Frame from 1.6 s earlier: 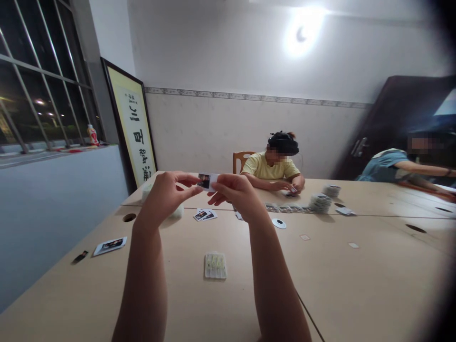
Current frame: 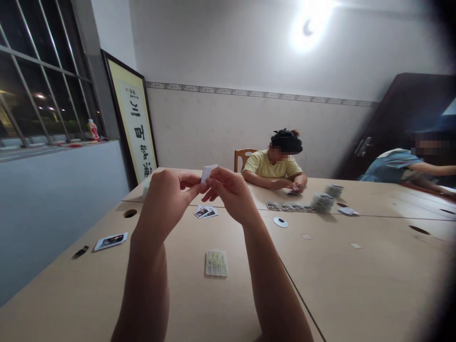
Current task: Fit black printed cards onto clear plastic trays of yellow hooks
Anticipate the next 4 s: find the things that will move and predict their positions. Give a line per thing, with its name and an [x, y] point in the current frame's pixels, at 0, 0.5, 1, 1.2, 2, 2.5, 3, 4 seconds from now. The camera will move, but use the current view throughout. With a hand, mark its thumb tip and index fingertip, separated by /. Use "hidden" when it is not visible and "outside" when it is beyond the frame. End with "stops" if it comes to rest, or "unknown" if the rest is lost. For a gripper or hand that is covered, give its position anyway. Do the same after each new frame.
left hand: [206, 185]/[210, 188] [205, 184]/[206, 191] [205, 187]/[210, 192] [204, 188]/[209, 191] [205, 189]/[212, 193] [207, 190]/[210, 192] [204, 188]/[204, 194] [201, 184]/[200, 184]

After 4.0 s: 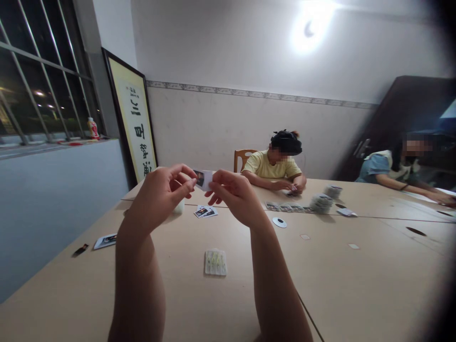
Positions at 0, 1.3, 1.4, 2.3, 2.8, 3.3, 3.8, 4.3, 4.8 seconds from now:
black printed sticker card: [199, 179] hidden hidden [207, 183] [201, 188] [202, 183] stops
white backing paper: [208, 180] [208, 184] [209, 184] [212, 187] [208, 189] [210, 183] [212, 184] [213, 183] [215, 182]
left hand: [200, 183]/[199, 184] [207, 186]/[205, 193] [207, 187]/[206, 193] [205, 181]/[202, 181] [205, 187]/[200, 192] [203, 185]/[199, 189] stops
right hand: [206, 184]/[211, 192] [198, 187]/[210, 196] [199, 186]/[213, 197] [208, 187]/[219, 197] [209, 190]/[214, 197] [214, 183]/[217, 188] [215, 185]/[213, 182] [217, 182]/[216, 180] [219, 182]/[219, 180]

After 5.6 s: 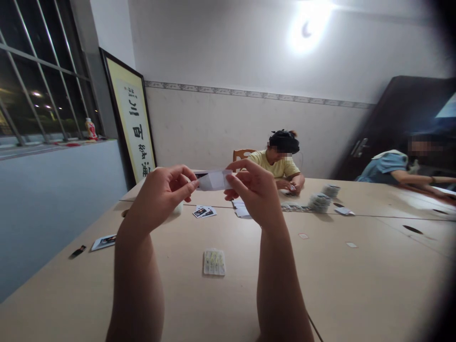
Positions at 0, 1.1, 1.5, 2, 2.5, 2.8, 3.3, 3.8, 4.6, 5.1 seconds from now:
white backing paper: [219, 180] [226, 177] [229, 177] [231, 176] [232, 177] [233, 175] [234, 176] [235, 176] hidden [252, 185]
right hand: [225, 176]/[226, 175] [232, 175]/[233, 173] [234, 174]/[237, 173] [236, 174]/[240, 172] [238, 173]/[241, 172] [240, 173]/[243, 171] [241, 173]/[244, 171] [245, 172]/[249, 169] [256, 166]/[262, 166] [257, 180]/[258, 181]

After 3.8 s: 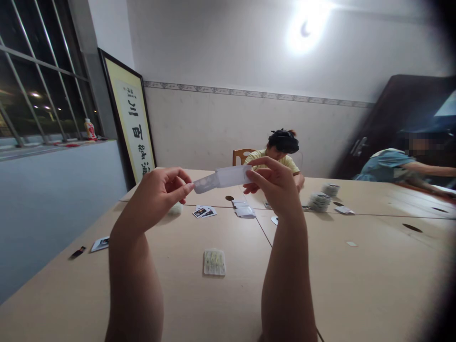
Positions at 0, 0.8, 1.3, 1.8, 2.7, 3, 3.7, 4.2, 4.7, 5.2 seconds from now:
black printed sticker card: [206, 182] [209, 180] [198, 181] [198, 181] [203, 176] [208, 178] [220, 183] [217, 187] [215, 186] [238, 173]
white backing paper: [233, 176] [242, 171] [251, 184] [247, 212] stops
left hand: [197, 184]/[191, 191] [197, 183]/[192, 190] [197, 182]/[194, 185] [198, 181]/[194, 181] [208, 179]/[201, 166] [213, 182]/[206, 161] [219, 191]/[215, 163] [216, 178]/[211, 181] [210, 181]/[208, 185] [223, 199]/[216, 190]
right hand: [244, 171]/[248, 169] [256, 166]/[261, 166] [257, 180]/[257, 181] [251, 186]/[253, 186] [214, 167]/[216, 172] [213, 170]/[217, 172] [219, 174]/[225, 170] [211, 180]/[220, 172] [213, 187]/[216, 167] [236, 173]/[244, 162]

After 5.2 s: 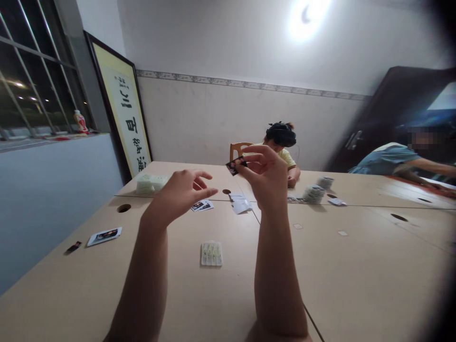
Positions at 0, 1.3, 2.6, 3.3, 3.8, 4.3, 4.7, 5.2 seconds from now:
black printed sticker card: [235, 165] hidden [234, 130] [247, 125] [233, 141] [233, 150] [181, 166] [207, 148]
clear plastic tray of yellow hooks: [212, 254] [216, 248] [186, 155] [232, 156] [207, 165] [145, 159] [139, 158] [176, 175]
left hand: [220, 192]/[212, 183] [210, 265]/[215, 239] [208, 167]/[198, 190] [224, 171]/[206, 186] [212, 169]/[192, 185] [155, 155]/[130, 182] [145, 154]/[130, 176] [188, 177]/[164, 188]

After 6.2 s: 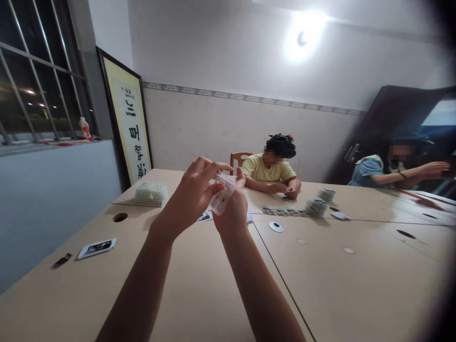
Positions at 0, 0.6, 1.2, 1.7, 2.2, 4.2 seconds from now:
black printed sticker card: hidden hidden [255, 183] [243, 171] [235, 161] [242, 178]
clear plastic tray of yellow hooks: [223, 192] [252, 198] [249, 197] [233, 189] [231, 197] [246, 202]
left hand: [217, 183]/[231, 174] [252, 203]/[259, 200] [235, 203]/[245, 197] [232, 192]/[238, 191] [213, 179]/[221, 171] [242, 204]/[248, 190]

